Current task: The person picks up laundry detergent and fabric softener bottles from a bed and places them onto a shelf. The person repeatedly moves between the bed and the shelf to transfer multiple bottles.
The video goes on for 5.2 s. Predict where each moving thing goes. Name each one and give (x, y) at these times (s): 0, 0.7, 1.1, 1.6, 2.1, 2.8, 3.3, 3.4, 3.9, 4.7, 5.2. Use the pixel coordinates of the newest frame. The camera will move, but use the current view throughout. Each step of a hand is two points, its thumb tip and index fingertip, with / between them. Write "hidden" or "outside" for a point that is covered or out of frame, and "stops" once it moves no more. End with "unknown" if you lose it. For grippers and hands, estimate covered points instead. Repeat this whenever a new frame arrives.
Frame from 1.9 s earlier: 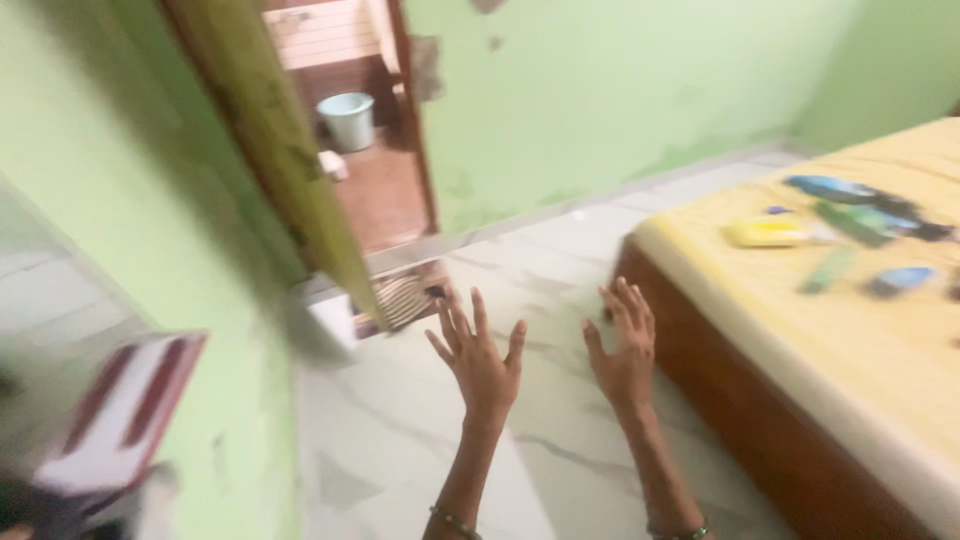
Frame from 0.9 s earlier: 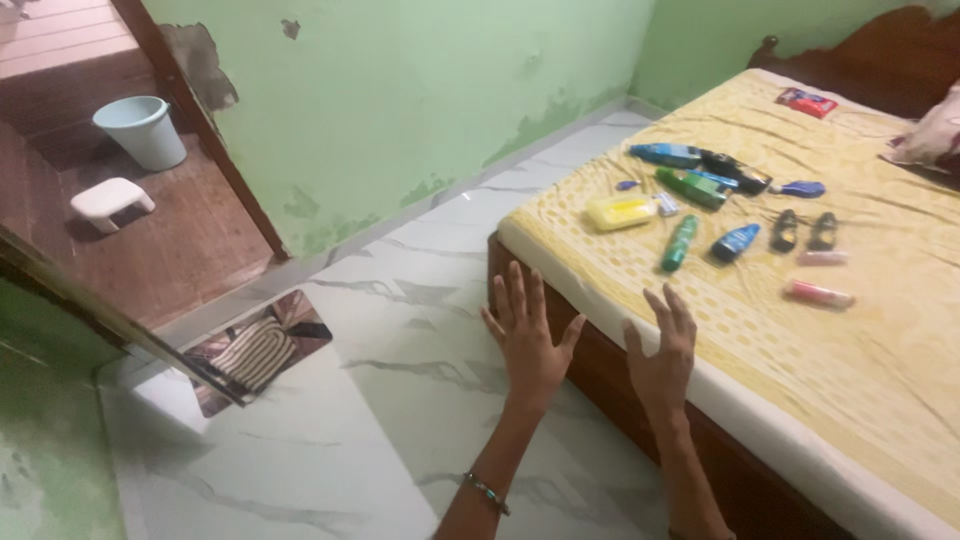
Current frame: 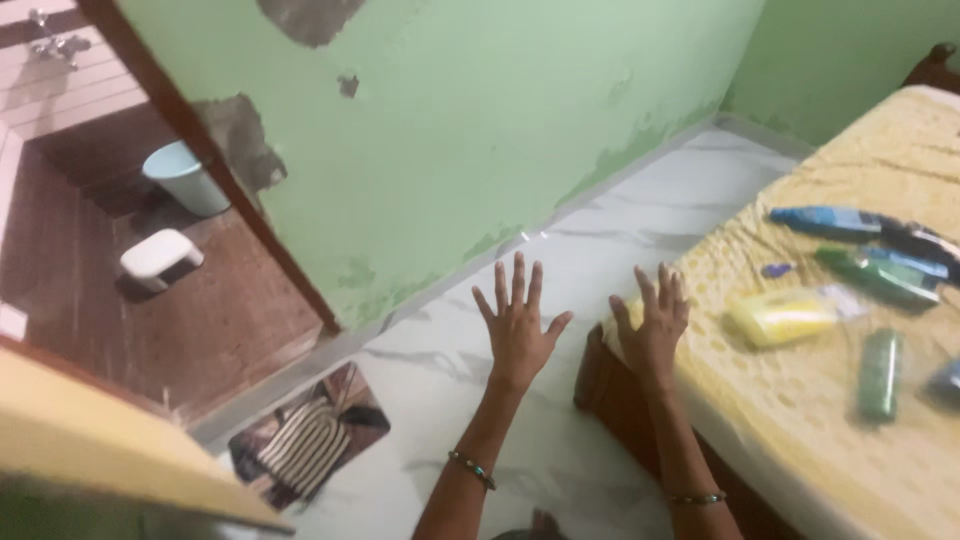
large blue Comfort fabric softener bottle: (828, 222) (828, 222) (828, 222) (828, 222) (828, 222) (828, 222) (831, 223) (828, 225) (853, 219) outside outside
left hand: (571, 313)/(535, 262) (569, 149)/(550, 110) (609, 116)/(604, 79) (686, 86)/(696, 49) (756, 78)/(780, 43) (794, 109)/(834, 85) (835, 126)/(879, 107) (839, 131)/(884, 113) (877, 151)/(931, 137) (936, 116)/outside outside
right hand: (613, 301)/(638, 271) (597, 140)/(623, 114) (637, 111)/(668, 90) (715, 94)/(749, 76) (788, 101)/(822, 89) (793, 187)/(804, 197) (784, 204)/(785, 219) (783, 204)/(783, 220) (824, 202)/(822, 219) outside (952, 107)/outside

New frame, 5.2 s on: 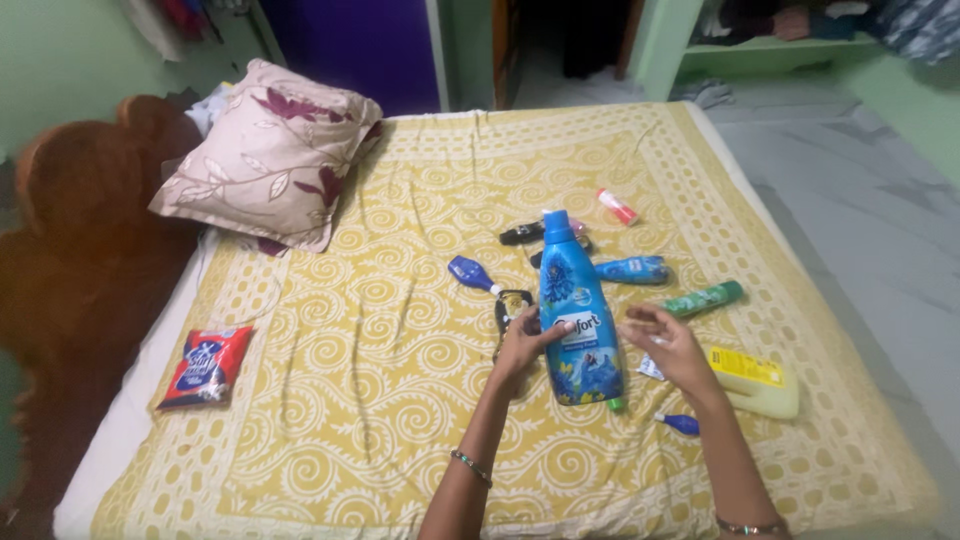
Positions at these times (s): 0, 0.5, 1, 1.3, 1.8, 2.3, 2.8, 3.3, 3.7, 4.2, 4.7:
large blue Comfort fabric softener bottle: (576, 315) (611, 317) (618, 319) (657, 314) (914, 416) outside outside outside outside outside outside
left hand: (569, 328)/(566, 311) (594, 327)/(593, 307) (598, 333)/(597, 301) (613, 336)/(608, 305) (866, 483)/(847, 405) outside outside outside outside outside outside
right hand: (626, 334)/(629, 309) (639, 368)/(644, 328) (642, 374)/(652, 333) (674, 374)/(690, 336) (944, 509)/outside outside outside outside outside outside outside

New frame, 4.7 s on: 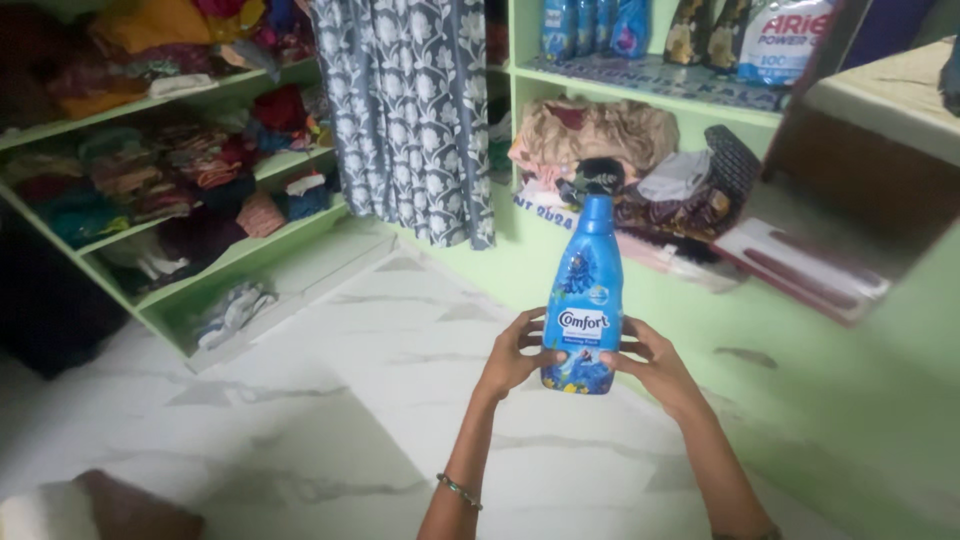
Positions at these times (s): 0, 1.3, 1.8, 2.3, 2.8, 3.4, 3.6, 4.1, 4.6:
large blue Comfort fabric softener bottle: (583, 300) (569, 46) (596, 3) (625, 1) (636, 3) stops
left hand: (564, 358)/(548, 308) (555, 91)/(554, 67) (590, 50)/(576, 27) (610, 62)/(598, 28) (619, 80)/(614, 46) (622, 81)/(616, 49) (622, 83)/(616, 52) stops
right hand: (603, 357)/(612, 319) (576, 88)/(587, 74) (602, 44)/(617, 29) (636, 45)/(651, 34) (645, 48)/(662, 33) (635, 66)/(651, 51) stops

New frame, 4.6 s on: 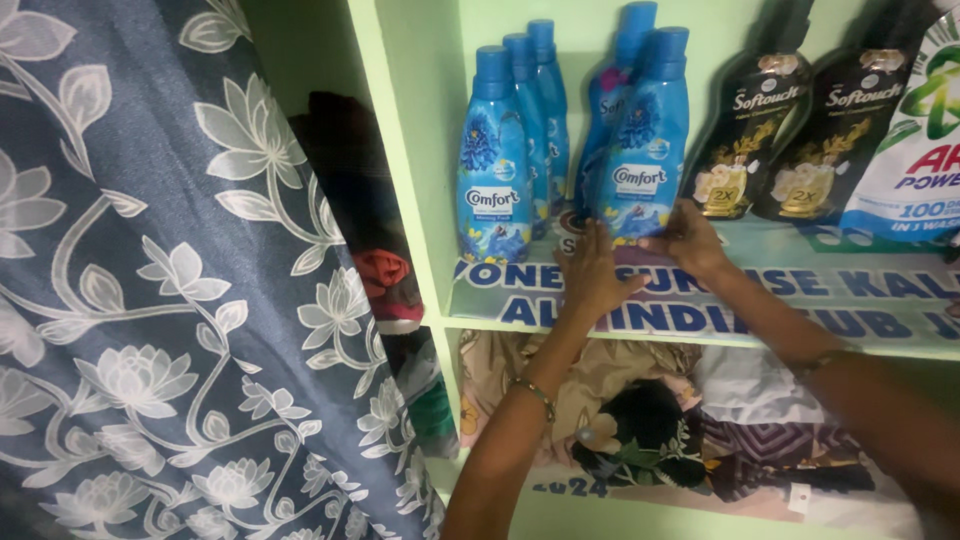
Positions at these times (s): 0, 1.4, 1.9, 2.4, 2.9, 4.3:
large black Softouch fabric softener bottle: (840, 120) (840, 120) (835, 122) (840, 121) (819, 141) (803, 130)
left hand: (646, 281)/(598, 220) (660, 282)/(651, 218) (706, 293)/(703, 226) (703, 289)/(695, 228) (702, 289)/(691, 226) (677, 276)/(668, 269)
right hand: (644, 244)/(657, 209) (844, 118)/(854, 99) (882, 10)/outside (879, 16)/outside (865, 5)/outside (720, 213)/(826, 171)

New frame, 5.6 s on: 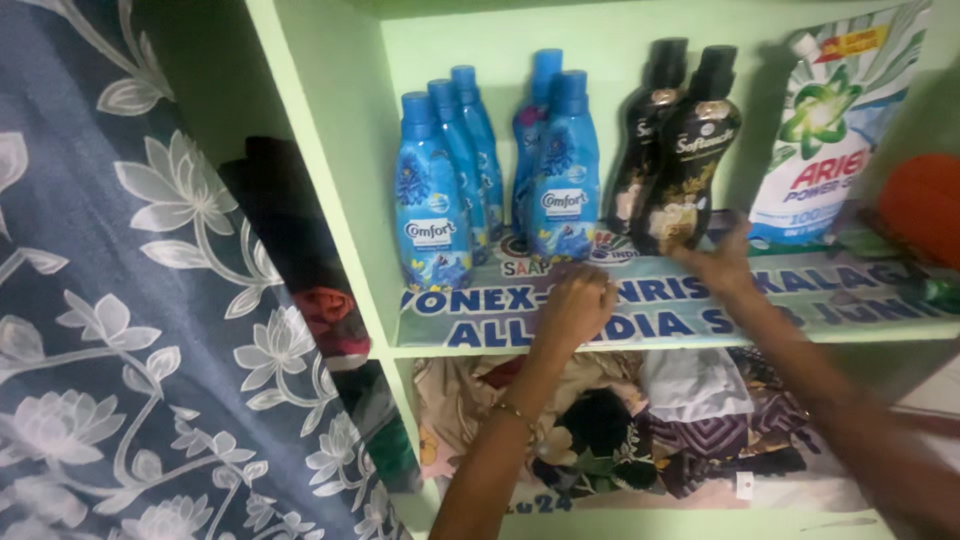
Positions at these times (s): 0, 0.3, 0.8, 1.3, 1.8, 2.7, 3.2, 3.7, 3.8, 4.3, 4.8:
left hand: (611, 284)/(603, 280) (650, 297)/(648, 269) outside unknown
right hand: (665, 244)/(730, 205) (755, 342)/(817, 307) outside unknown

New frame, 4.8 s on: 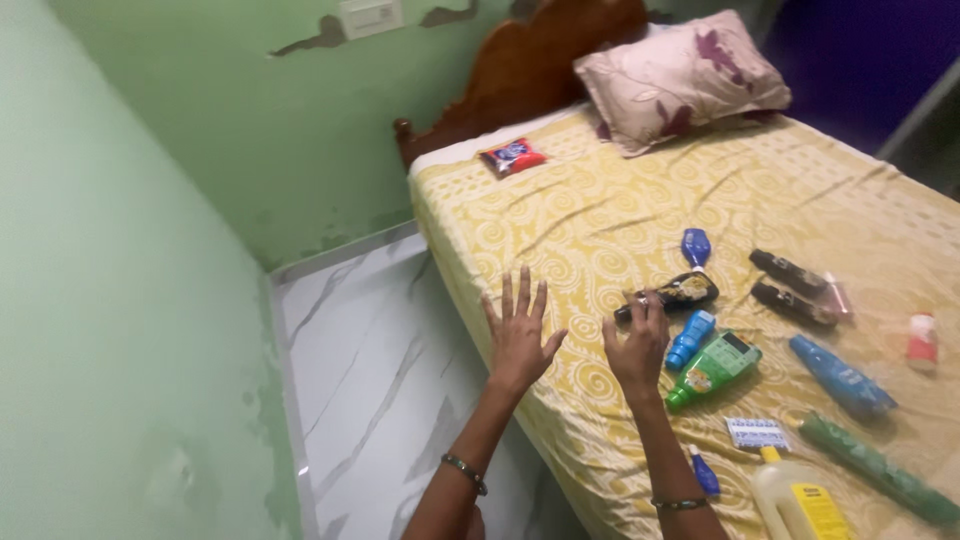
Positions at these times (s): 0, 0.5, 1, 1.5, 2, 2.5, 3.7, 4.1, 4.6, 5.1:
large black Softouch fabric softener bottle: (672, 295) (672, 295) (672, 295) (669, 296) (659, 299) (665, 223) (679, 154) (684, 159) (679, 147) (711, 155)
left hand: (564, 332)/(543, 282) (571, 277)/(568, 231) (591, 273)/(598, 231) (609, 263)/(617, 228) (610, 253)/(614, 221) (642, 193)/(632, 168) (680, 107)/(697, 109) (684, 105)/(706, 109) (684, 104)/(714, 109) (690, 134)/(708, 120)
right hand: (606, 320)/(626, 293) (636, 293)/(661, 275) (653, 307)/(668, 286) (658, 299)/(654, 280) (647, 289)/(641, 278) (645, 223)/(682, 217) (669, 171)/(691, 171) (676, 179)/(686, 181) (672, 139)/(651, 133) (664, 157)/(716, 164)

